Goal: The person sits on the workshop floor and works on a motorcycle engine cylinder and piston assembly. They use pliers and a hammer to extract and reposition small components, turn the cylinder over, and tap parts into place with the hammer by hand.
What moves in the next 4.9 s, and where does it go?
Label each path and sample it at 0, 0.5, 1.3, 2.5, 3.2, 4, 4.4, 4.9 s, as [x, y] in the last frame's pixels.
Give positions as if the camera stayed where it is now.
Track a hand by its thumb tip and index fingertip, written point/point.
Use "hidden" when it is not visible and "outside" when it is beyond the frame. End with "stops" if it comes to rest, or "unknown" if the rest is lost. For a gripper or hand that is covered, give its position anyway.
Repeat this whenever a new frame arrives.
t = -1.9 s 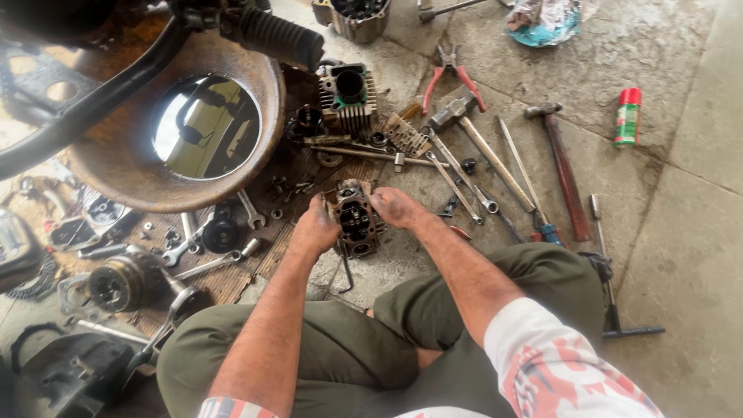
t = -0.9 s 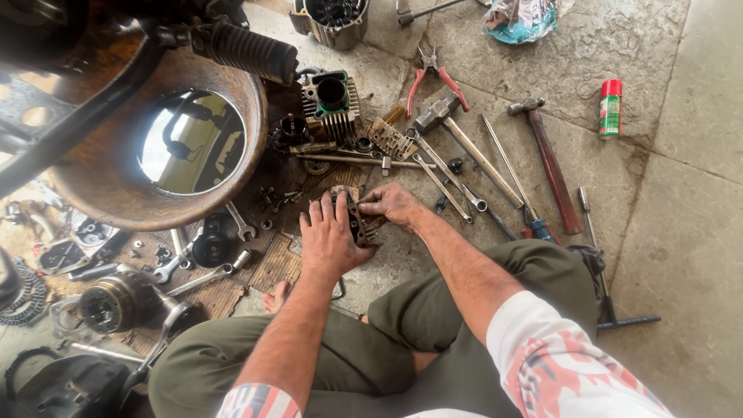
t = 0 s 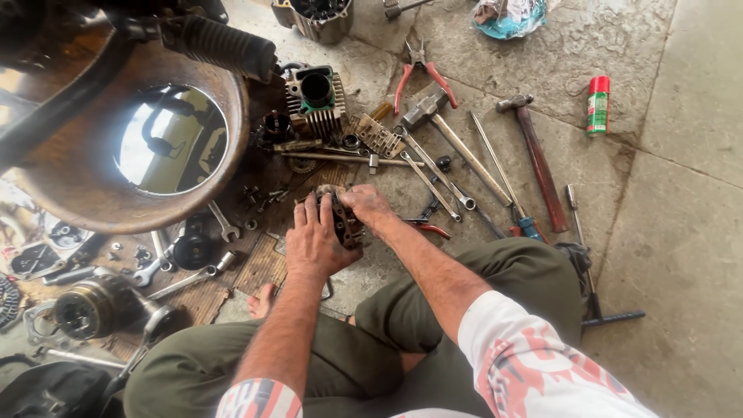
red-handled long-nose pliers: [420, 228] [420, 228] [420, 228] [396, 239] [380, 236] [363, 220] [362, 216] [358, 214]
left hand: [358, 255]/[323, 193] [364, 255]/[330, 190] [375, 250]/[336, 190] [372, 248]/[336, 184] [374, 246]/[336, 183] [367, 250]/[335, 183] [368, 246]/[337, 185] [358, 225]/[340, 183]
right hand: [342, 197]/[347, 207] [410, 157]/[409, 161] [542, 227]/[556, 204] [405, 246]/[405, 265] [385, 251]/[389, 266] [363, 239]/[368, 240] [359, 244]/[362, 244] [336, 230]/[337, 231]

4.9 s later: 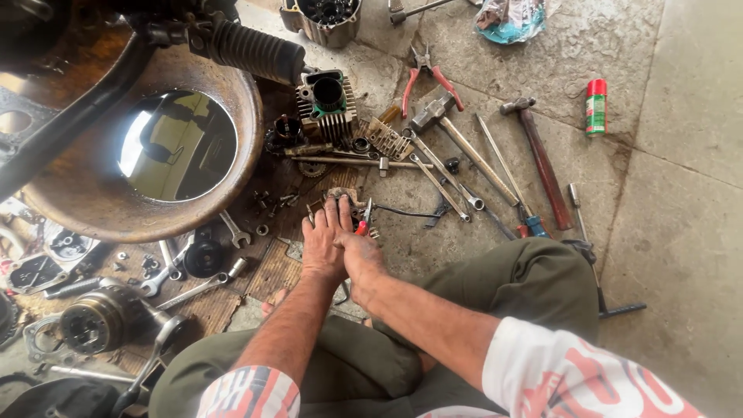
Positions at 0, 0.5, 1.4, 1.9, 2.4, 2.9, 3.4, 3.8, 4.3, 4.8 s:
finned metal cylinder head: [346, 222] [352, 225] [354, 229] [365, 228] [354, 230] [340, 232] stops
red-handled long-nose pliers: [363, 225] [406, 242] [416, 243] stops
left hand: [358, 236]/[340, 195] [373, 262]/[342, 194] [368, 246]/[325, 181] [385, 250]/[364, 194] [365, 213]/[334, 180] [332, 200]/[324, 195] [333, 200]/[326, 201] stops
right hand: [338, 241]/[337, 242] [404, 261]/[417, 270] [379, 213]/[369, 205] [386, 216]/[377, 211] [408, 180]/[408, 172] [351, 240]/[356, 224] [349, 238]/[360, 229] [350, 234]/[361, 229] [357, 229]/[367, 228] [347, 229]/[358, 222]

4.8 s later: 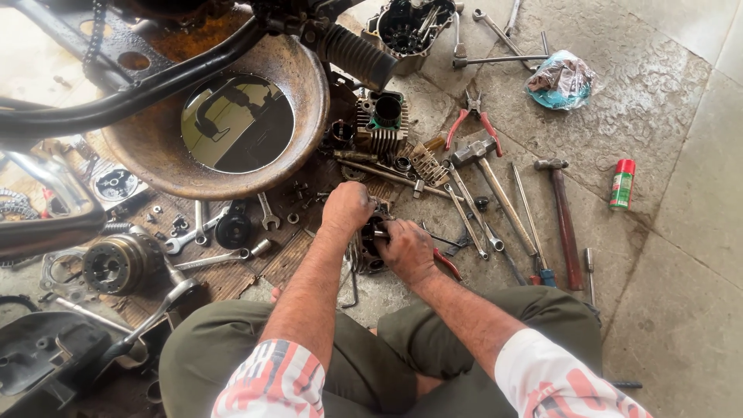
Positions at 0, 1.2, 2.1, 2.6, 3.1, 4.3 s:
small dark rocker arm: hidden [379, 230] [379, 230] [378, 232] [381, 232] [406, 218]
left hand: [372, 203]/[364, 203] [374, 201]/[362, 199] [369, 200]/[360, 199] [365, 204]/[362, 205] [367, 206]/[362, 204] [402, 174]/[403, 185]
right hand: [376, 235]/[386, 231] [379, 235]/[390, 233] [380, 231]/[388, 228] [369, 235]/[389, 234] [371, 232]/[389, 235] [419, 223]/[423, 228]

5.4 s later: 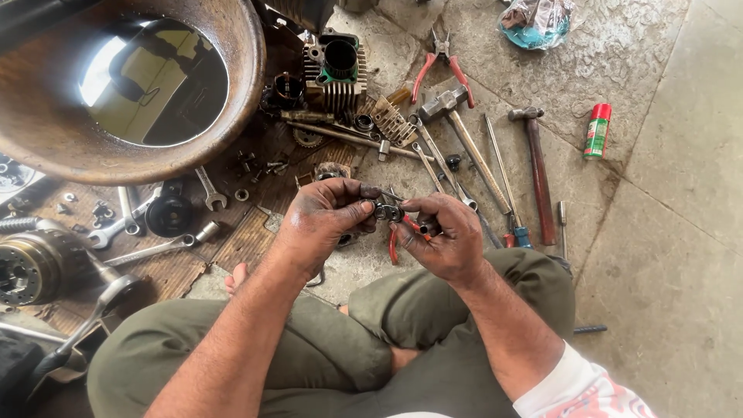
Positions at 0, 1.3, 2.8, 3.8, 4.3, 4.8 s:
small dark rocker arm: [387, 210] [392, 215] [392, 214] [389, 208] [243, 163] hidden
short steel rocker shaft pin: [425, 229] [419, 232] [419, 231] [420, 229] [404, 178] [381, 167]
left hand: [371, 206]/[375, 194] [384, 219]/[387, 204] [382, 218]/[385, 204] [376, 215]/[377, 202] [233, 167]/[239, 151] [242, 176]/[245, 171]
right hand: [393, 229]/[406, 203] [397, 226]/[403, 203] [397, 228]/[405, 198] [397, 223]/[407, 203] [389, 181]/[396, 173] [374, 176]/[378, 176]

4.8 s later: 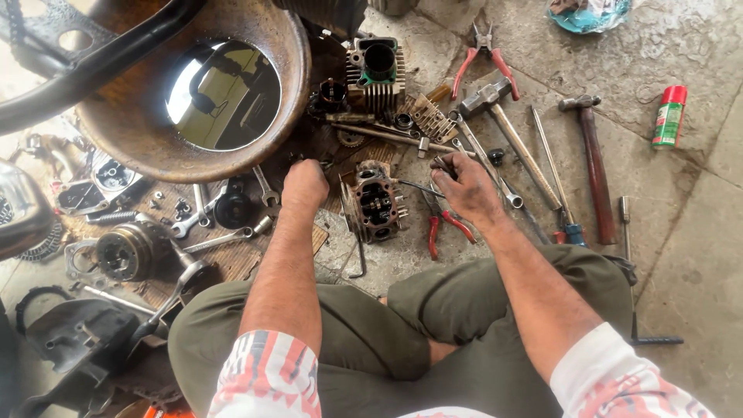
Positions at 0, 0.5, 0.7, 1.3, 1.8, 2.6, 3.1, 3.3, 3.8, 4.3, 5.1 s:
small dark rocker arm: [323, 166] [374, 154] [389, 160] [408, 172] [409, 182] [415, 174] [407, 163] [405, 158] [359, 141] [325, 137] hidden
short steel rocker shaft pin: [441, 165] [406, 166] [409, 168] [438, 154] [424, 177] [427, 175] [420, 164] [416, 159] [367, 144] hidden hidden
left hand: [316, 180]/[318, 175] [371, 167]/[367, 144] [395, 176]/[394, 151] [395, 171]/[405, 161] [400, 176]/[409, 169] [412, 174]/[419, 171] [399, 156]/[402, 157] [396, 151]/[395, 153] [353, 137]/[354, 133] [329, 146]/[324, 146] [355, 206]/[346, 202]
right hand: [434, 174]/[439, 174] [419, 180]/[413, 165] [419, 179]/[416, 166] [451, 159]/[444, 153] [437, 178]/[430, 171] [426, 182]/[425, 171] [432, 167]/[430, 182] [424, 176]/[427, 164] [436, 166]/[436, 154] [427, 182]/[422, 183] [393, 212]/[390, 204]

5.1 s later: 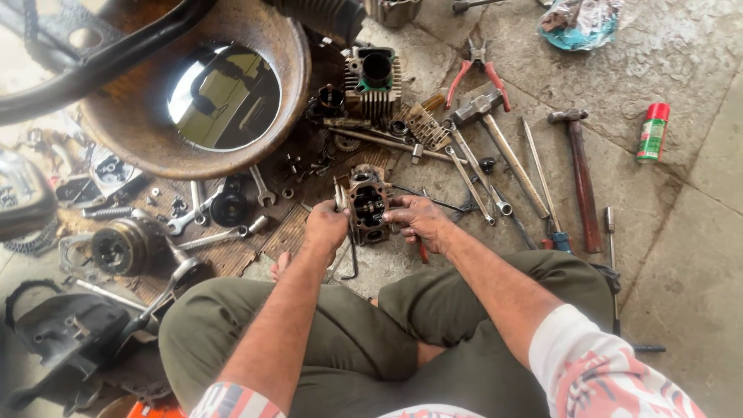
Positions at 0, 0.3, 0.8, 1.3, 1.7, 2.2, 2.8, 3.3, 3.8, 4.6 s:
steel camshaft with bearings: [368, 210] [368, 210] [365, 209] [350, 216] [321, 184] [389, 179] [390, 174] [390, 175] [399, 179] [405, 182]
left hand: [349, 210]/[341, 206] [350, 207]/[329, 197] [333, 205]/[329, 203] [333, 214]/[327, 213] [305, 189]/[306, 178] [367, 195]/[371, 159] [372, 195]/[372, 157] [374, 194]/[372, 156] [381, 201]/[380, 161] [388, 204]/[385, 160]
right hand: [386, 217]/[383, 209] [385, 221]/[382, 216] [395, 232]/[378, 208] [391, 231]/[374, 208] [397, 188]/[395, 187] [398, 201]/[400, 166] [404, 193]/[410, 164] [405, 195]/[410, 165] [405, 194]/[407, 165] [404, 202]/[405, 175]

